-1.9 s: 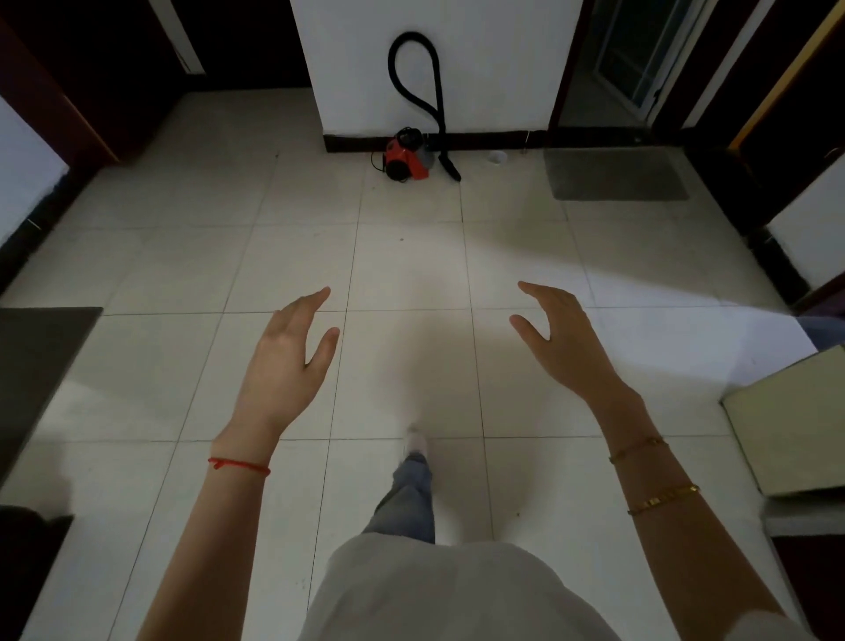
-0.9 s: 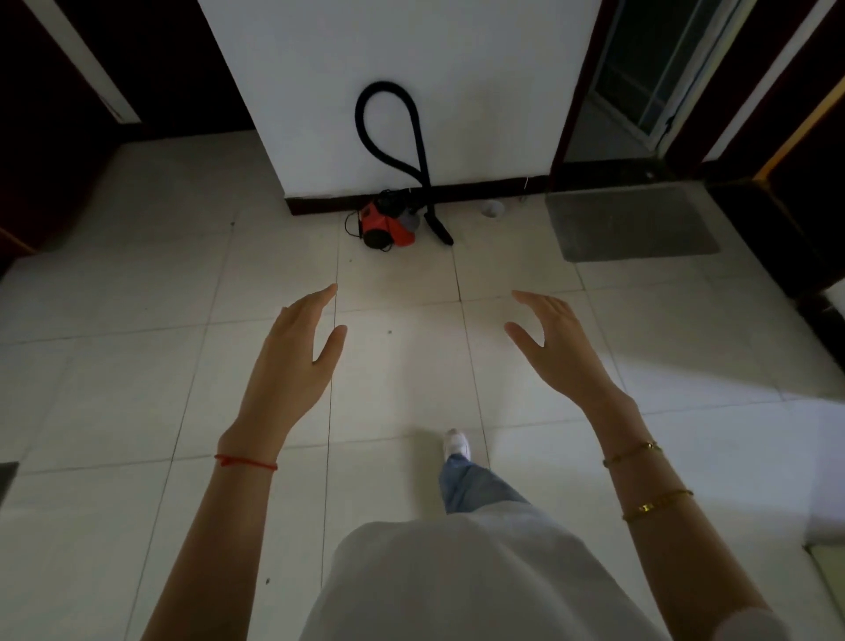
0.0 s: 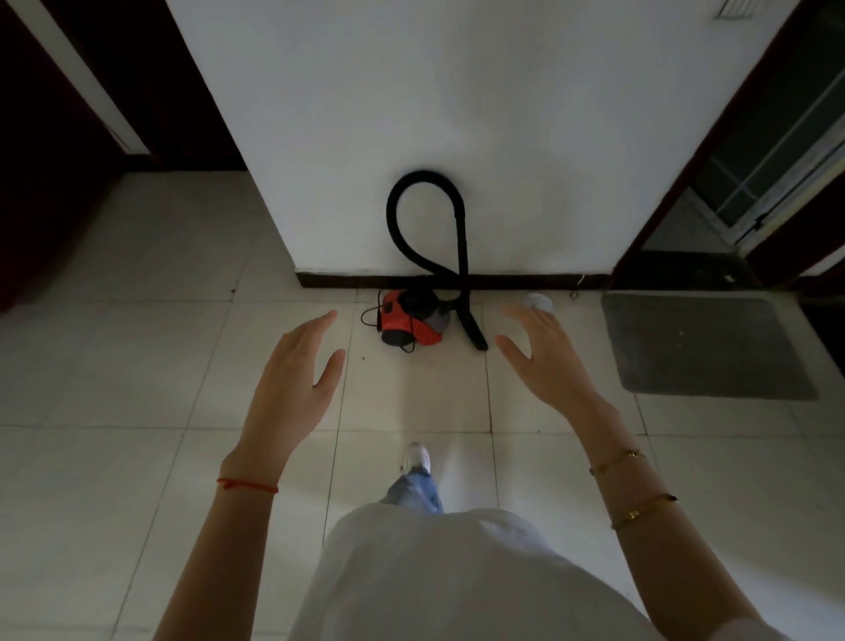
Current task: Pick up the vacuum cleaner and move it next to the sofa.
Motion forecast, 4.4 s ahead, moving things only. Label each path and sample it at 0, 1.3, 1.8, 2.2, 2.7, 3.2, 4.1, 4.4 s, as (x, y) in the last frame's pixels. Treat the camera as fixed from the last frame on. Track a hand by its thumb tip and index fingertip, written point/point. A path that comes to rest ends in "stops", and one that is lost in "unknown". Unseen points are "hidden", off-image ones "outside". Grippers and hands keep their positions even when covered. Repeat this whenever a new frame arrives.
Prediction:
red and black vacuum cleaner: (413, 317) (413, 317) (413, 317) (414, 315) (414, 316) (412, 315) (418, 249) (430, 252)
black vacuum wand with hose and floor nozzle: (463, 264) (463, 264) (463, 264) (466, 263) (459, 261) (453, 254) (504, 162) (535, 170)
black power plug with cord: hidden hidden hidden (418, 278) (418, 278) (422, 272) (447, 136) (464, 137)
left hand: (342, 351)/(332, 310) (390, 225)/(385, 214) (406, 281)/(401, 271) (416, 298)/(410, 285) (416, 296)/(415, 289) (414, 294)/(416, 283) (429, 205)/(433, 189) (442, 207)/(451, 190)
right hand: (499, 336)/(504, 306) (455, 217)/(468, 201) (440, 271)/(460, 249) (440, 279)/(465, 255) (447, 271)/(457, 258) (446, 263)/(450, 253) (493, 153)/(500, 134) (516, 157)/(527, 137)

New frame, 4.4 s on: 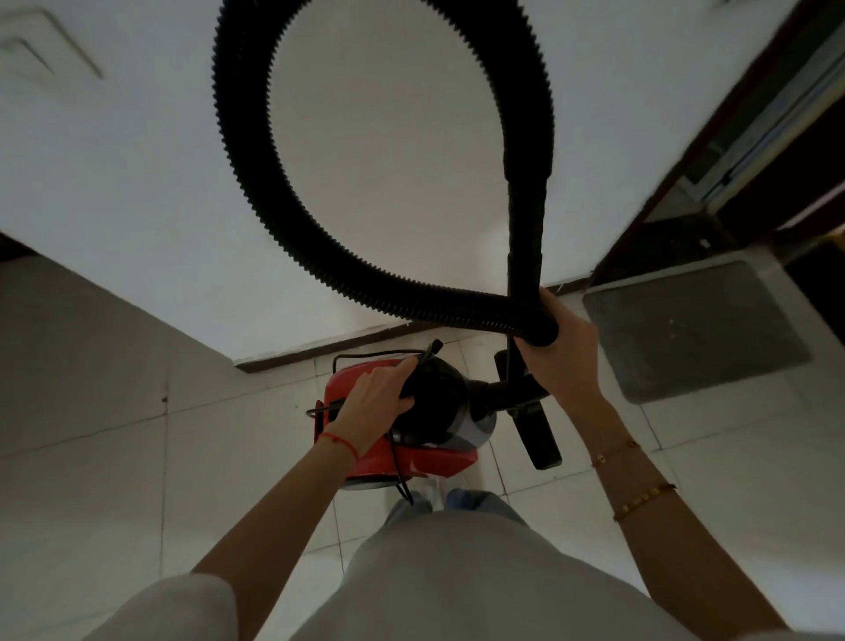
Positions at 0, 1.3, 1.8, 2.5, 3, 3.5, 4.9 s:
red and black vacuum cleaner: (407, 416) outside outside hidden hidden hidden hidden
black vacuum wand with hose and floor nozzle: (524, 284) outside hidden hidden hidden hidden hidden
black power plug with cord: (434, 348) outside outside hidden hidden hidden hidden
left hand: (414, 393)/(420, 357) outside outside unknown
right hand: (512, 326)/(522, 293) outside unknown

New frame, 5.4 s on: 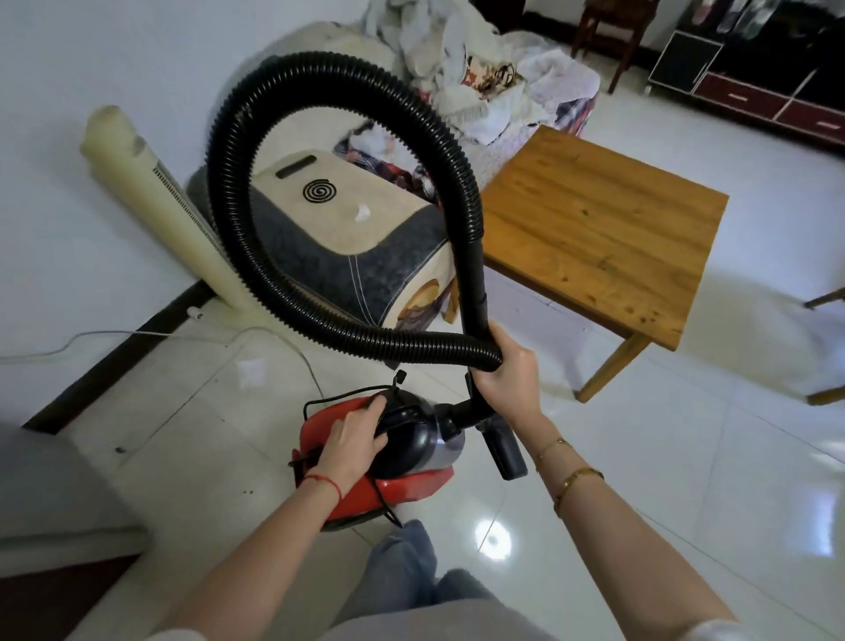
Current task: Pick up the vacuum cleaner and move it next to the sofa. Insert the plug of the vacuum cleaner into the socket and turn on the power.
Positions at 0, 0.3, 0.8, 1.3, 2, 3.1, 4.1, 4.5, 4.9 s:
red and black vacuum cleaner: (379, 452) (383, 407) (397, 394) (397, 399) (395, 399) stops
black vacuum wand with hose and floor nozzle: (475, 321) (462, 279) (443, 301) (437, 322) (425, 325) (428, 333) stops
black power plug with cord: (399, 378) (397, 333) (399, 348) (397, 362) (394, 368) (356, 395) (327, 427) (317, 438) (317, 438)
left hand: (382, 431)/(386, 403) (390, 379)/(390, 355) (401, 374)/(397, 357) (402, 381)/(396, 364) (398, 374)/(397, 373) (355, 395)/(363, 404) (299, 443)/(302, 435) (296, 473)/(302, 481) (323, 454)/(310, 449)
right hand: (477, 359)/(473, 322) (463, 311)/(460, 280) (447, 324)/(442, 303) (438, 339)/(437, 322) (429, 340)/(429, 324) (367, 392)/(374, 392) (338, 409)/(343, 413) (330, 420)/(336, 424) (324, 422)/(325, 423)

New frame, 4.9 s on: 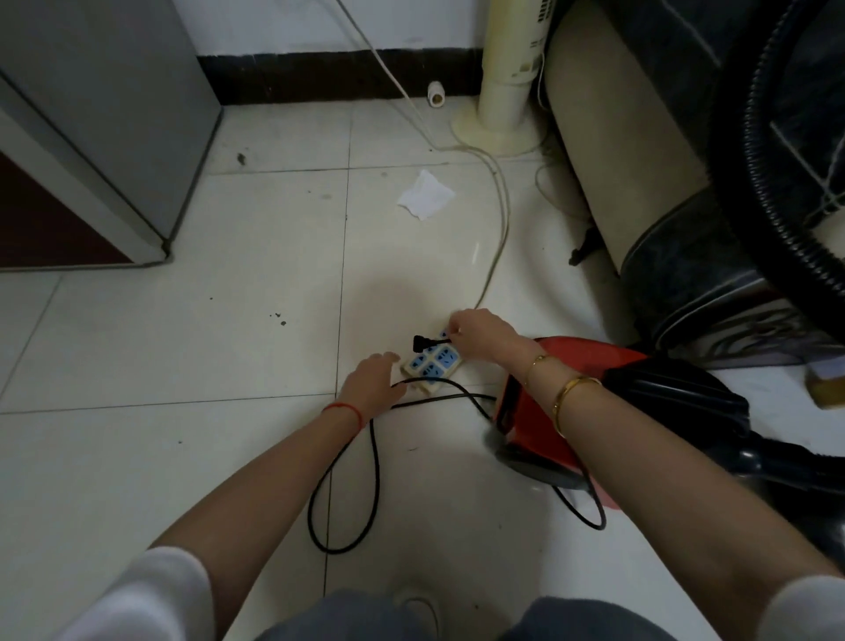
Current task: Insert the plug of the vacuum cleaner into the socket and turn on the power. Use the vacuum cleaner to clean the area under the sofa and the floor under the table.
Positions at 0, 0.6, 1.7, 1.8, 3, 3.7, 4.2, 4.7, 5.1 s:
black vacuum wand with hose and floor nozzle: (819, 529) (819, 529) (819, 529) (819, 529) (819, 529) (819, 529) (819, 529) outside outside
black power plug with cord: (422, 344) (433, 360) (430, 369) (429, 368) hidden (433, 374) stops
left hand: (405, 383)/(395, 357) (421, 396)/(399, 379) (434, 389)/(409, 352) (434, 390)/(409, 353) (512, 360)/(525, 340) (555, 416)/(561, 376) (568, 411)/(562, 393) outside outside
right hand: (457, 334)/(455, 339) (449, 351)/(456, 355) (438, 349)/(436, 338) (437, 352)/(435, 340) (529, 305)/(527, 279) (662, 377)/(656, 354) (668, 384)/(661, 358) outside outside

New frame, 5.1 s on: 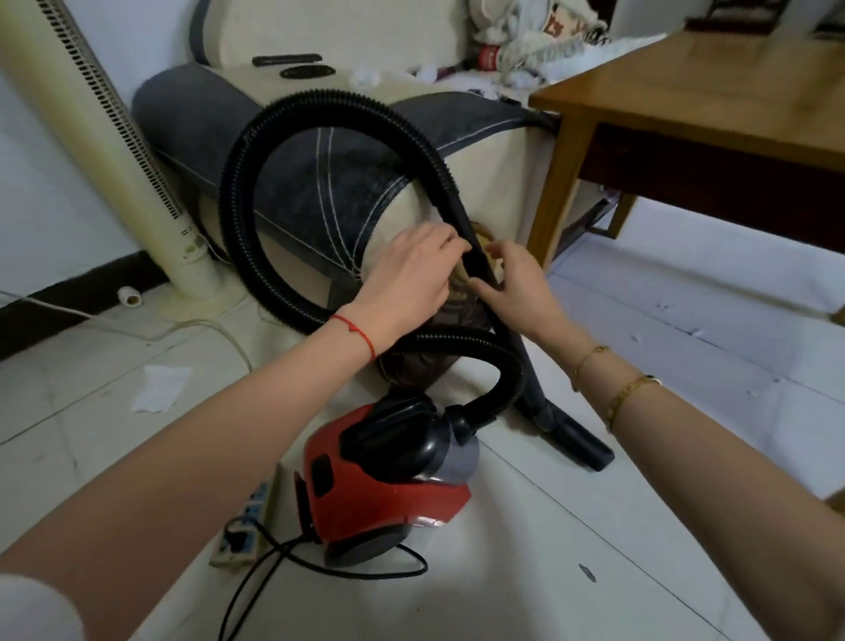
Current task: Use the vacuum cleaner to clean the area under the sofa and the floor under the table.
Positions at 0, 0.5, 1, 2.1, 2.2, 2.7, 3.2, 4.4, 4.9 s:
black vacuum wand with hose and floor nozzle: (486, 284) (476, 290) (521, 287) (581, 338) (570, 343) (529, 357) (560, 337) (563, 340) (559, 330)
left hand: (443, 275)/(464, 244) (449, 205)/(452, 195) (494, 104)/(502, 123) (593, 261)/(589, 258) (573, 290)/(575, 287) (548, 340)/(530, 328) (573, 337)/(557, 320) (568, 344)/(553, 326) (563, 333)/(544, 320)
right hand: (470, 278)/(486, 251) (470, 289)/(481, 275) (527, 256)/(536, 230) (600, 311)/(593, 303) (593, 318)/(586, 313) (551, 353)/(554, 343) (584, 341)/(583, 330) (571, 346)/(573, 338) (570, 337)/(567, 327)

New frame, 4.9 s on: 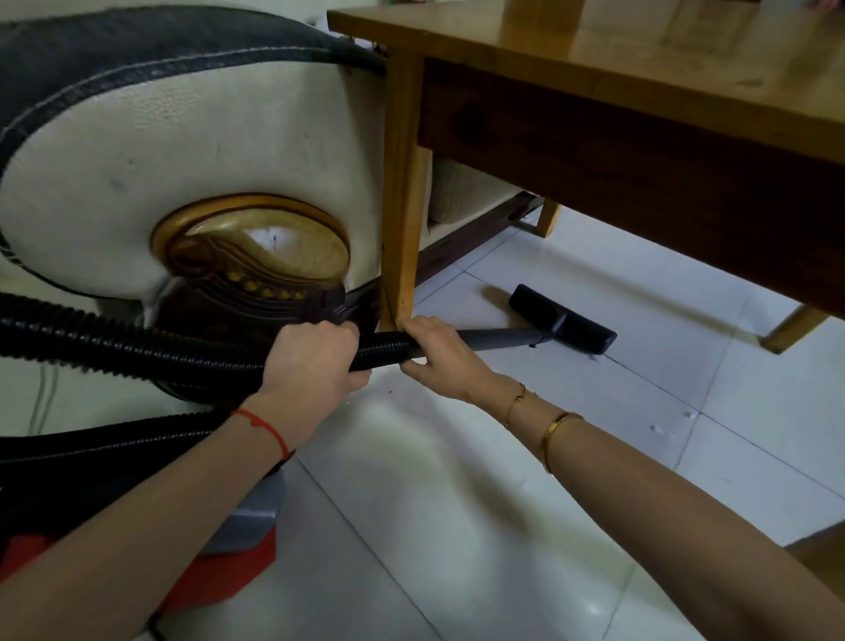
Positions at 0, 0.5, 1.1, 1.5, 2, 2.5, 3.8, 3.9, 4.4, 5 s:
black vacuum wand with hose and floor nozzle: (422, 344) (455, 297) (473, 283) (425, 303) (361, 339) (446, 320) (473, 294) (460, 297) (386, 330) (389, 327)
left hand: (368, 356)/(347, 335) (419, 307)/(402, 293) (443, 298)/(425, 288) (393, 316)/(373, 304) (329, 351)/(292, 334) (405, 333)/(380, 314) (443, 303)/(423, 287) (427, 308)/(408, 290) (351, 343)/(319, 324) (352, 343)/(325, 326)
right hand: (402, 358)/(400, 345) (440, 309)/(448, 302) (455, 298)/(462, 289) (413, 320)/(419, 309) (345, 353)/(350, 337) (419, 334)/(416, 317) (455, 308)/(458, 293) (441, 311)/(445, 296) (364, 345)/(367, 328) (372, 341)/(367, 316)

